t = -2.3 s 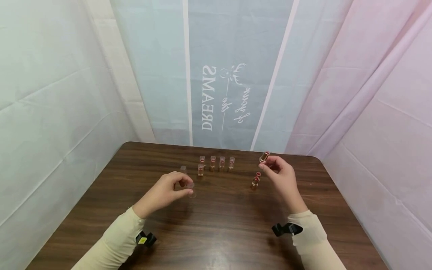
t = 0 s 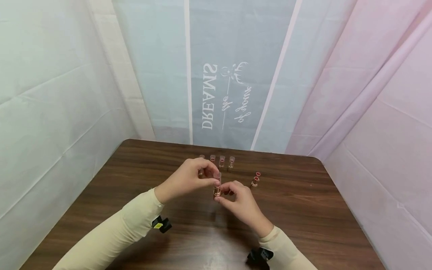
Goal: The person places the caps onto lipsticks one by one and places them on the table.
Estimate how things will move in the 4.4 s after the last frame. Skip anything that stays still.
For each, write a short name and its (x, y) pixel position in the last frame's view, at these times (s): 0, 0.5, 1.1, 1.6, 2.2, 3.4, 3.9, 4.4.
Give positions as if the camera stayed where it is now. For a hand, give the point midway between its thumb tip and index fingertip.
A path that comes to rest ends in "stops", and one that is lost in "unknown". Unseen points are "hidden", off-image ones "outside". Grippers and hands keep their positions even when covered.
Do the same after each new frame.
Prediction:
rose-gold lipstick: (217, 191) (219, 191) (218, 192) (219, 178) (212, 169) stops
clear lipstick cap: (217, 178) (220, 183) (219, 186) (219, 174) (213, 165) stops
left hand: (221, 182) (223, 187) (222, 189) (206, 187) (198, 187) (196, 187) (196, 187) (191, 182)
right hand: (219, 198) (221, 196) (220, 198) (220, 185) (214, 173) (214, 176) (216, 174) (242, 168)

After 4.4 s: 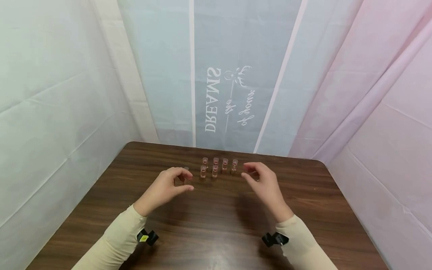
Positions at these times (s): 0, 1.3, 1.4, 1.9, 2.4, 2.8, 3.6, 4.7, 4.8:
rose-gold lipstick: (258, 185) (258, 185) (258, 185) (258, 185) (258, 185) (258, 185) (257, 185) (250, 175) (245, 177)
clear lipstick cap: hidden (185, 176) (185, 176) (185, 173) (196, 189) stops
left hand: (195, 185) (190, 179) (190, 180) (189, 178) (200, 193) (204, 197) (202, 196) stops
right hand: (246, 171) (261, 175) (262, 174) (261, 175) (263, 176) (266, 184) (261, 191) (252, 182) (247, 185)

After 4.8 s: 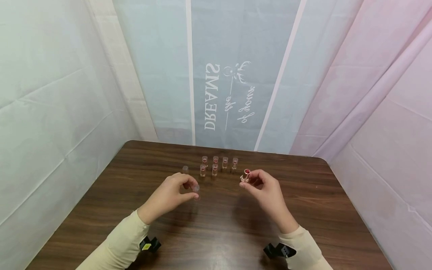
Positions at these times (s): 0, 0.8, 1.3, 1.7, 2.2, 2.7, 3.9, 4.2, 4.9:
rose-gold lipstick: (245, 176) (222, 193) (222, 193) (222, 194) (223, 193) (224, 195) stops
clear lipstick cap: (196, 191) (197, 191) (197, 192) (202, 183) (214, 179) (223, 183) (226, 186) stops
left hand: (200, 195) (201, 195) (202, 195) (207, 188) (220, 182) (228, 187) (230, 190) (230, 191) (230, 194)
right hand: (247, 184) (224, 202) stops

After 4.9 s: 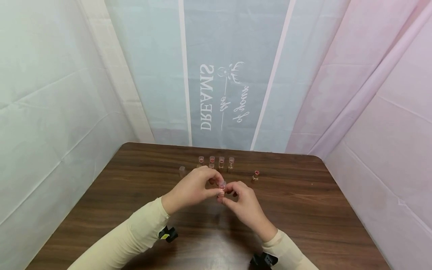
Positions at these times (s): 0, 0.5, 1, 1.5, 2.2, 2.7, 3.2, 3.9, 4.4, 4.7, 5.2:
rose-gold lipstick: (221, 193) (221, 192) (223, 188) (224, 188) (227, 178) (222, 168) (221, 171) stops
clear lipstick cap: (221, 187) (221, 187) (224, 183) (225, 183) (228, 174) (223, 165) (222, 167) stops
left hand: (225, 191) (223, 191) (212, 190) (203, 191) (200, 191) (199, 191) (197, 188) (194, 186) (193, 185) (192, 185) (186, 180)
right hand: (222, 198) (222, 199) (224, 196) (225, 196) (228, 185) (225, 175) (224, 176) (223, 177) (228, 174) (235, 175) (242, 176)

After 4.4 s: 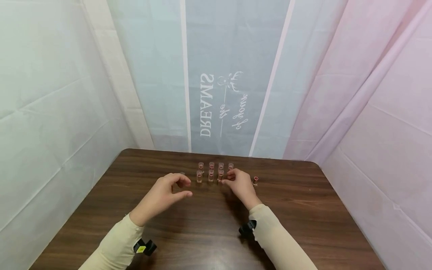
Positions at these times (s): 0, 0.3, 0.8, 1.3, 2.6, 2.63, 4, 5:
rose-gold lipstick: (255, 181) (255, 181) (255, 181) (255, 181) (255, 181) (255, 181) (255, 182) (232, 187)
clear lipstick cap: (182, 175) (182, 175) (182, 175) (182, 175) (181, 178) (181, 178) (187, 181) (194, 185)
left hand: (194, 191) (193, 191) (187, 186) (183, 181) (186, 178) (186, 178) (191, 184) (199, 188)
right hand: (228, 179) (234, 181) (242, 182) (248, 178) (258, 175) (258, 175) (257, 187) (233, 195)

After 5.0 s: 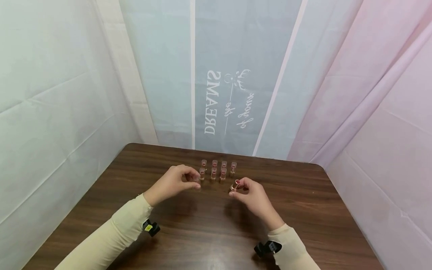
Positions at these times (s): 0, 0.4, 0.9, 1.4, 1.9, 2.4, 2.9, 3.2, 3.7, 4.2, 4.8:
rose-gold lipstick: (235, 186) (223, 190) (217, 195) (218, 196) (218, 196) (218, 195) (219, 195) (218, 195) (219, 193) (224, 190) (237, 172)
clear lipstick cap: (197, 182) (202, 181) (213, 178) (219, 184) (219, 187) (219, 187) (220, 188) (219, 188) (219, 188) (225, 185) (239, 168)
left hand: (202, 185) (207, 184) (217, 182) (223, 188) (223, 191) (224, 191) (224, 192) (223, 193) (218, 192) (209, 198) (208, 203)
right hand: (235, 194) (225, 199) (219, 203) (220, 202) (219, 200) (219, 199) (220, 199) (219, 200) (221, 199) (225, 197) (239, 178)

